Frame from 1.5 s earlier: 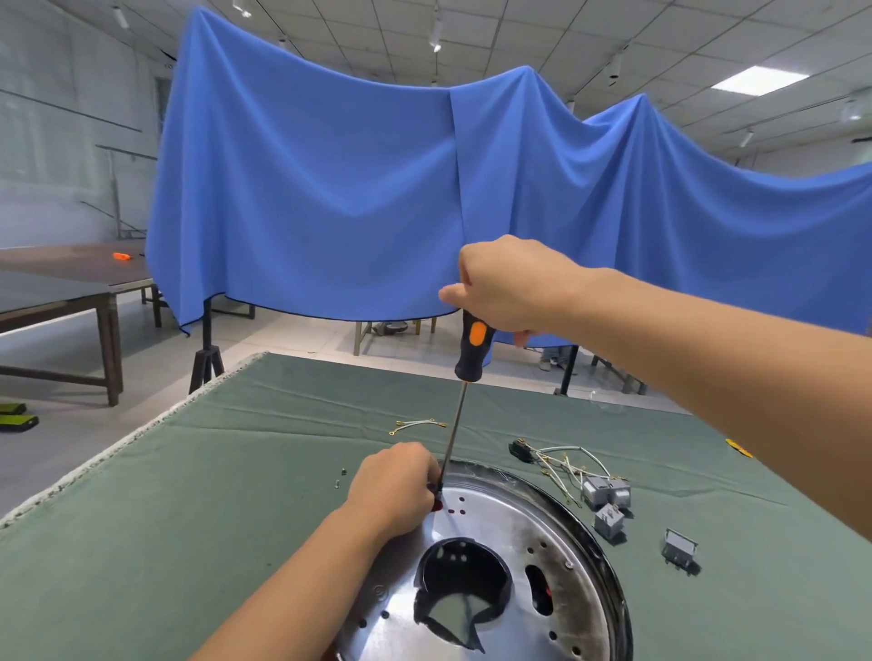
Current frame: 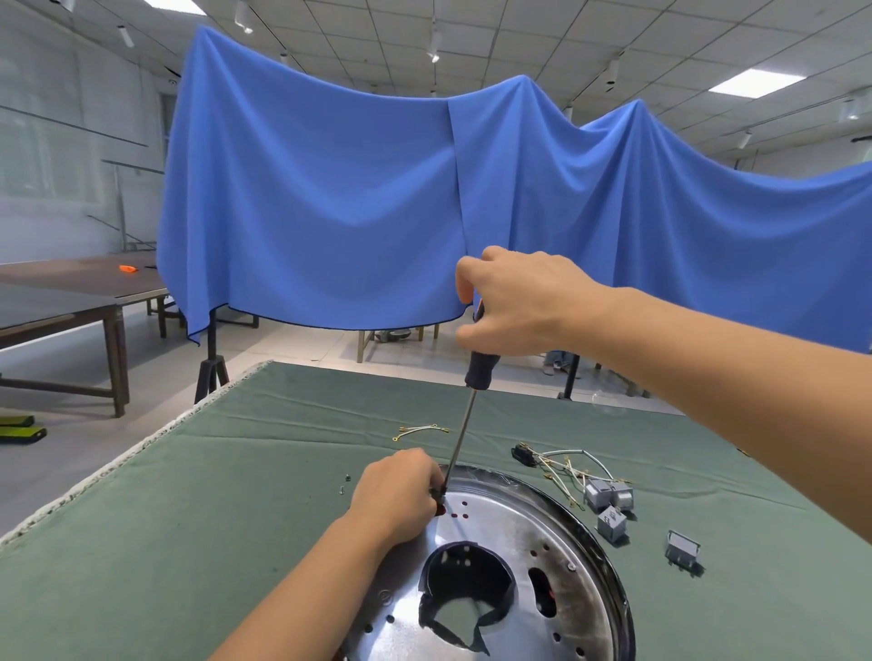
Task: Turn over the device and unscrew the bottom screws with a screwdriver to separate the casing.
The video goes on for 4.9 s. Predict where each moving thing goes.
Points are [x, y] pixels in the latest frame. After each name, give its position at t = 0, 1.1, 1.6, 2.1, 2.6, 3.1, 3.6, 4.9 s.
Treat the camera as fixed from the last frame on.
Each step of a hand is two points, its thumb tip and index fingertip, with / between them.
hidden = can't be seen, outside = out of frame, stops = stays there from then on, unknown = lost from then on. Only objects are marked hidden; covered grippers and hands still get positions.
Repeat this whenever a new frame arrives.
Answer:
black and orange screwdriver: [476, 382] [479, 381] [475, 378] [470, 379] [475, 377] [500, 344] [487, 346] [408, 451]
left hand: [440, 493]/[442, 482] [433, 486]/[440, 481] [450, 486]/[440, 481] [439, 481]/[439, 480] [442, 483]/[440, 485] [439, 457]/[415, 484] [379, 390]/[395, 415] [310, 478]/[313, 479]
right hand: [455, 320]/[472, 301] [468, 302]/[482, 294] [457, 306]/[477, 299] [448, 295]/[474, 294] [469, 286]/[478, 271] [509, 241]/[520, 240] [492, 292]/[512, 305] [416, 450]/[425, 446]

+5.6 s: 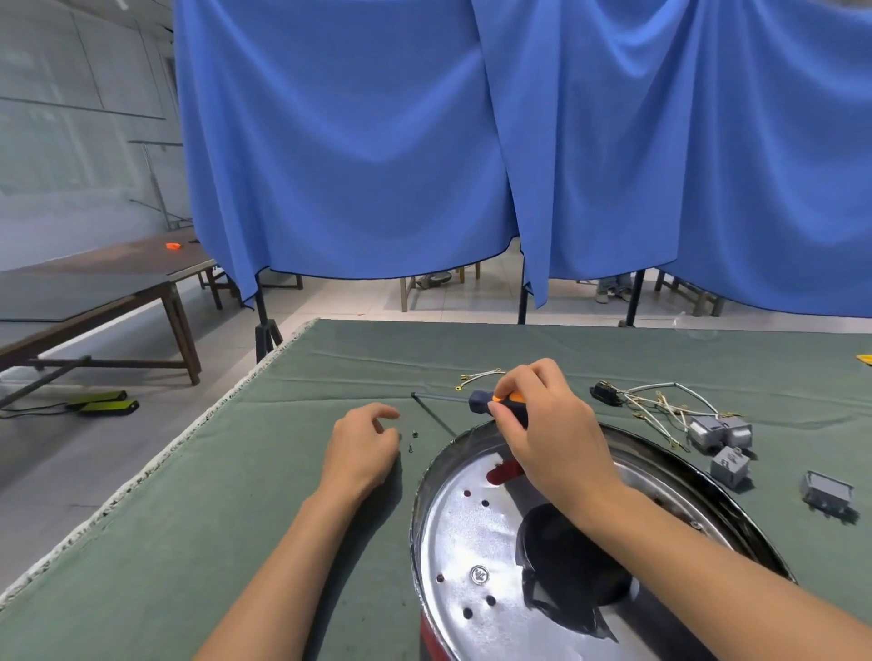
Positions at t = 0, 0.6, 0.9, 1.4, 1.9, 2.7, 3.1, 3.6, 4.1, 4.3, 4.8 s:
black and orange screwdriver: [480, 402] [541, 381] [587, 370] [634, 379] [645, 362] [660, 366] [669, 372] [714, 373] [679, 366] [679, 366] [567, 308]
round perforated metal pan: [589, 562] [584, 566] [575, 574] [596, 591] [569, 587] [564, 529] [573, 521] [590, 565] stops
red plastic ring casing: [570, 613] [574, 613] [577, 618] [582, 634] [560, 635] [562, 570] [570, 568] [588, 608] [594, 610] stops
left hand: [388, 430]/[401, 416] [455, 446]/[457, 454] [415, 453]/[420, 456] [480, 433]/[471, 446] [516, 429]/[489, 447] [410, 442]/[417, 447] [445, 433]/[441, 416] [489, 438]/[484, 419] [511, 441]/[529, 426] [510, 439]/[529, 424] [511, 441]/[517, 425]
right hand: [489, 397]/[498, 395] [547, 353]/[581, 342] [623, 310]/[646, 322] [656, 354]/[673, 364] [656, 336]/[667, 342] [682, 335]/[668, 346] [687, 338]/[669, 345] [729, 325]/[734, 354] [696, 312]/[690, 339] [694, 316]/[688, 342] [551, 255]/[573, 273]

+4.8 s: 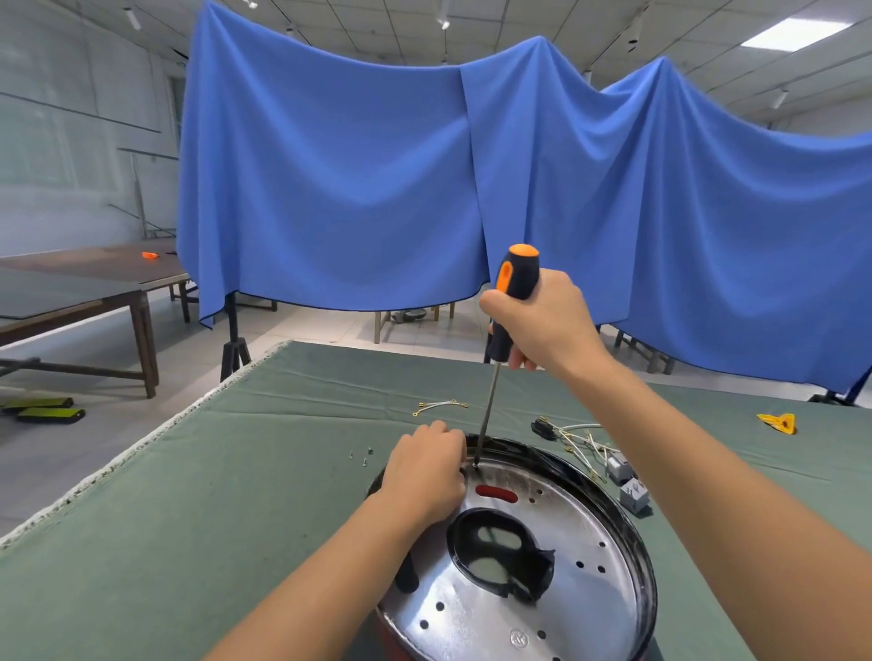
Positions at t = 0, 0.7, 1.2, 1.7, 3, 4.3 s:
left hand: [453, 459]/[461, 446] [488, 424]/[489, 440] [489, 425]/[492, 442] [460, 447]/[490, 435] [450, 458]/[475, 455] [450, 457]/[473, 455]
right hand: [490, 305]/[507, 321] [468, 287]/[503, 299] [503, 263]/[510, 264] [477, 283]/[501, 287] [456, 288]/[478, 285] [474, 287]/[508, 289]

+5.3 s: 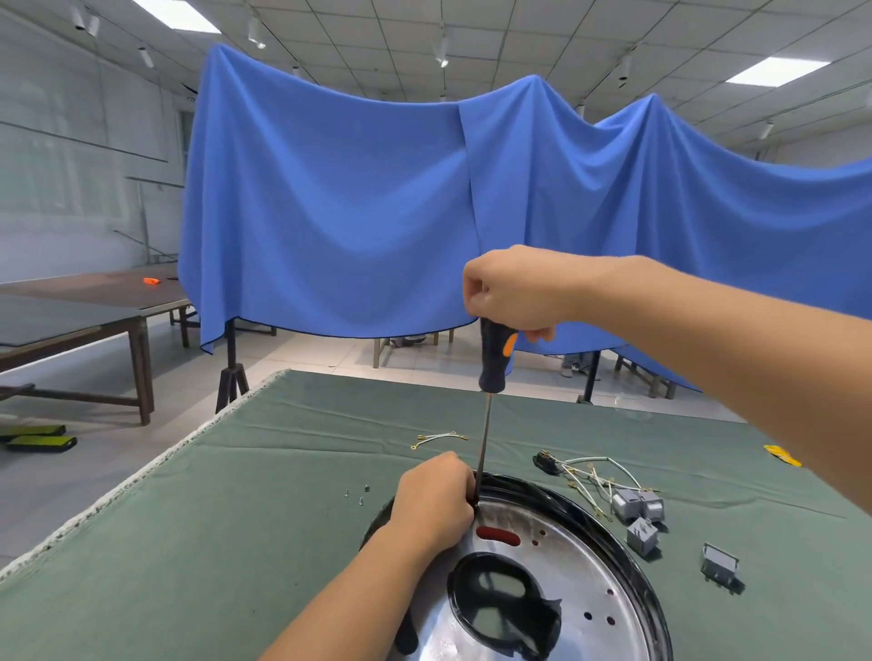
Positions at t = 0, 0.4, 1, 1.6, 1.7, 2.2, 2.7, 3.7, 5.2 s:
black and orange screwdriver: [492, 383] [499, 384] [496, 380] [499, 384] [502, 385] [497, 381] [512, 369] [485, 474] [474, 479]
left hand: [450, 492]/[467, 495] [450, 492]/[469, 495] [453, 495]/[466, 491] [465, 497]/[469, 492] [465, 496]/[468, 495] [474, 493]/[468, 494] [475, 484]/[471, 487] [407, 414]/[405, 450] [336, 494]/[341, 494]
right hand: [477, 298]/[490, 312] [492, 318]/[490, 313] [452, 305]/[492, 302] [482, 330]/[474, 304] [465, 323]/[494, 317] [480, 307]/[495, 290] [501, 293]/[516, 275] [482, 481]/[498, 473] [472, 510]/[472, 496]

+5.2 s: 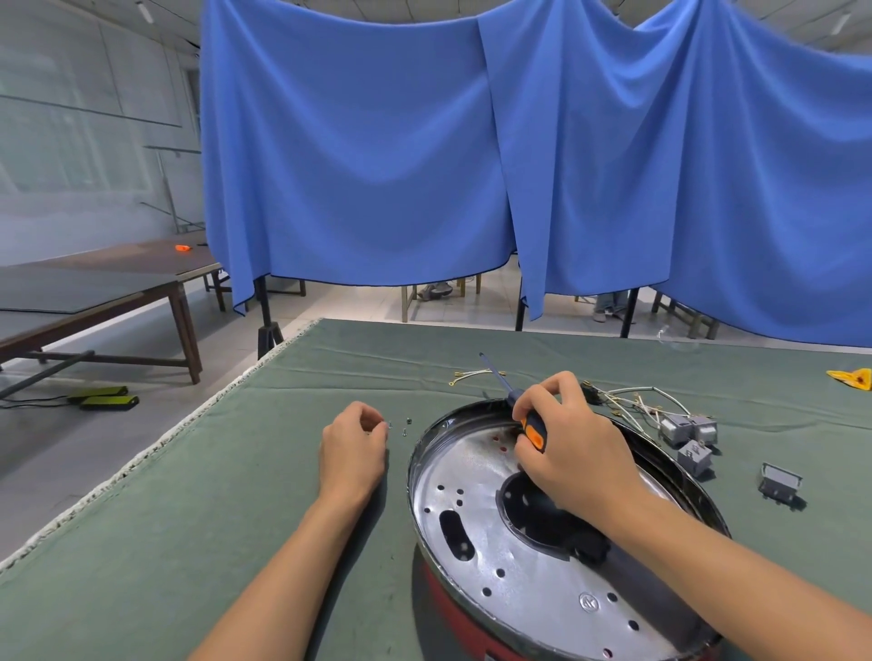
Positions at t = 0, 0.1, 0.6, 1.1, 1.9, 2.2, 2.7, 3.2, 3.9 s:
black and orange screwdriver: [518, 405] [518, 402] [520, 401] [601, 373] [728, 520] hidden hidden hidden [744, 545]
round perforated metal pan: [561, 529] [561, 529] [561, 529] [577, 536] [551, 523] [546, 517] [669, 471] [666, 525] [779, 554]
red plastic ring casing: [552, 575] [552, 575] [552, 575] [556, 577] [542, 571] [542, 560] [503, 532] [451, 559] [339, 519]
left hand: [380, 425]/[385, 425] [376, 419]/[381, 422] [358, 430]/[360, 408] [448, 446]/[452, 445] [442, 441]/[442, 453] [429, 422]/[434, 446] [389, 485]/[396, 497] [528, 557]/[496, 558] [468, 534]/[420, 554]
right hand: [518, 433]/[517, 420] [518, 434]/[518, 420] [521, 431]/[519, 418] [615, 395]/[611, 374] [701, 428]/[675, 462] [682, 489]/[662, 456] outside/[859, 452] [825, 536]/[834, 527] [660, 586]/[692, 597]

